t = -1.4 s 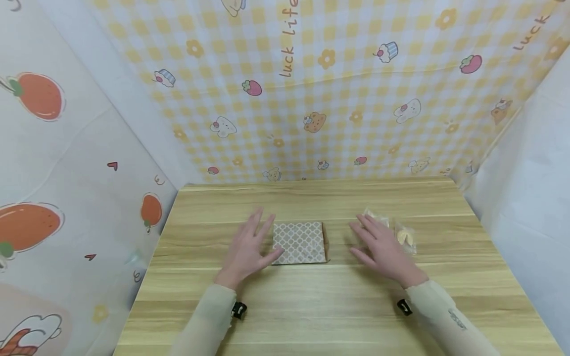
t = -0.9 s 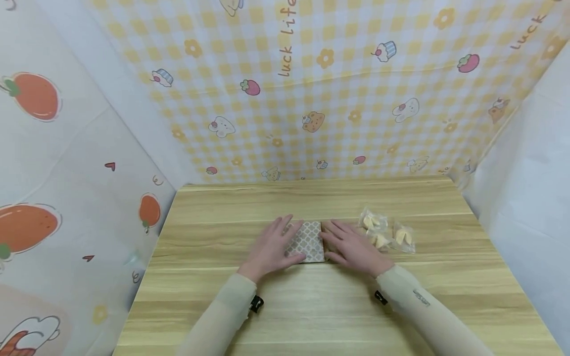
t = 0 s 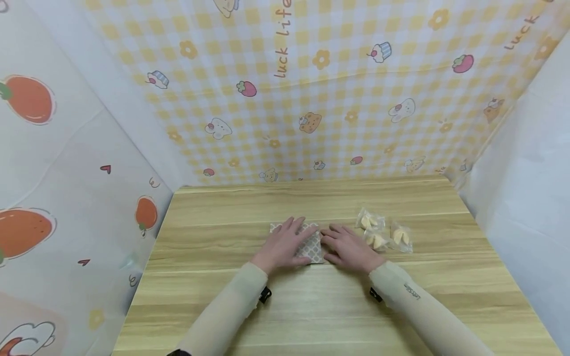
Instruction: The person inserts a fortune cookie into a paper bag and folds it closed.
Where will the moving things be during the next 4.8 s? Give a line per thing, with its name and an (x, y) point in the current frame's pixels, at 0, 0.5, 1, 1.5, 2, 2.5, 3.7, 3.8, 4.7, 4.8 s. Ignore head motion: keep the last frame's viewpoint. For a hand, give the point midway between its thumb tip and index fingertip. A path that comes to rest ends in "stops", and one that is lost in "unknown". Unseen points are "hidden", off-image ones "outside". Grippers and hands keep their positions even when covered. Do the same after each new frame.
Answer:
left hand: (311, 245) (317, 251) (319, 252) (318, 253) (317, 254) (314, 255) (302, 240) stops
right hand: (319, 252) (319, 251) (321, 253) (321, 253) (321, 253) (322, 253) (322, 252) (322, 251) (340, 243) (349, 240)

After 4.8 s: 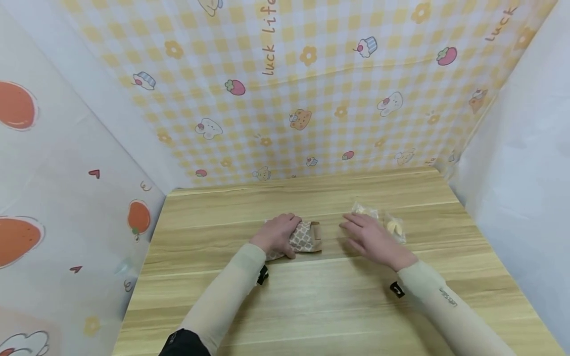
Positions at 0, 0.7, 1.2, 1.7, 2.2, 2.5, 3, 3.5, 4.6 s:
wrapped fortune cookie: hidden (368, 233) (366, 232) (345, 234) (324, 236) (320, 237) (315, 238) (312, 239) hidden
right hand: (343, 234) (367, 235) (364, 234) (342, 235) (322, 236) (317, 240) (312, 237) (309, 239) (303, 247)

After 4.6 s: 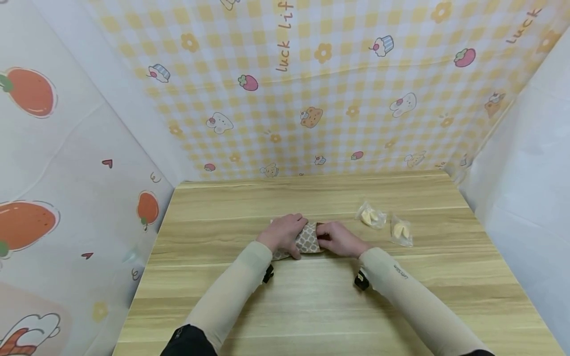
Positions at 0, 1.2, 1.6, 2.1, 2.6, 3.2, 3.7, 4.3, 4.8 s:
wrapped fortune cookie: (370, 216) (370, 216) (370, 216) (370, 216) (370, 216) (370, 216) (368, 215) (366, 216) (349, 225)
right hand: (310, 245) (307, 245) (304, 244) (305, 246) (309, 239) (343, 223) (365, 214) (366, 217) (348, 226)

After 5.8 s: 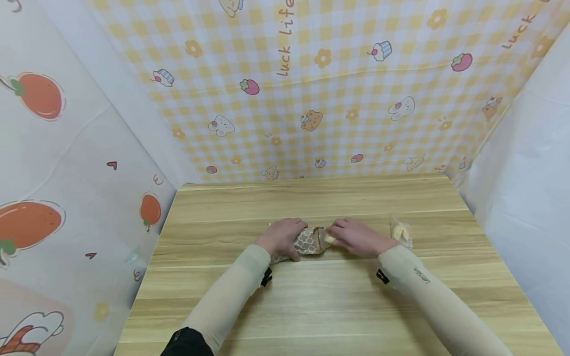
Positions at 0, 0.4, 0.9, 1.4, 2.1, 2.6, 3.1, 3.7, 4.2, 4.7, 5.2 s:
wrapped fortune cookie: (330, 236) (324, 237) (319, 237) (317, 238) (317, 237) hidden hidden hidden hidden hidden hidden
right hand: (327, 238) (321, 237) (318, 239) (316, 244) (315, 241) (312, 241) (311, 242) (310, 244) (311, 241) (308, 244) (308, 247)

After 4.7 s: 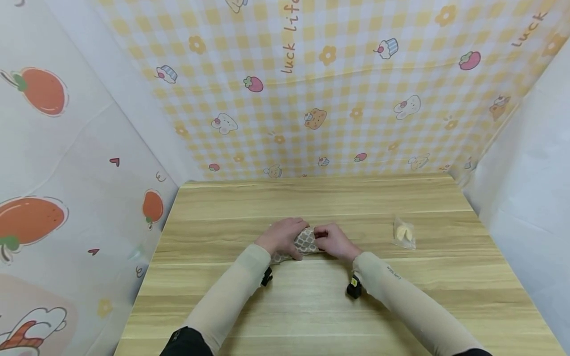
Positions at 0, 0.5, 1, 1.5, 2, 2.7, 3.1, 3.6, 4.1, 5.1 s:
wrapped fortune cookie: (404, 232) (404, 232) (404, 232) (404, 232) (404, 232) (404, 232) (404, 232) (404, 232) (403, 232) (390, 228)
right hand: (311, 244) (310, 247) (309, 249) (306, 246) (321, 236) (366, 223) (392, 224) (404, 228) (400, 230) (393, 230)

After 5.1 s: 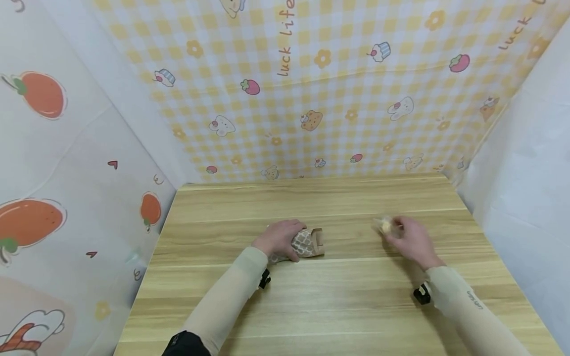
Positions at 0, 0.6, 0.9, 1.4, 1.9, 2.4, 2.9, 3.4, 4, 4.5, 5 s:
wrapped fortune cookie: (386, 226) (369, 226) (358, 226) (344, 230) (328, 237) (319, 238) hidden hidden hidden hidden hidden
right hand: (389, 229) (370, 227) (361, 227) (345, 231) (328, 239) (313, 244) (309, 247) (308, 244) (304, 248) (303, 247) (300, 244)

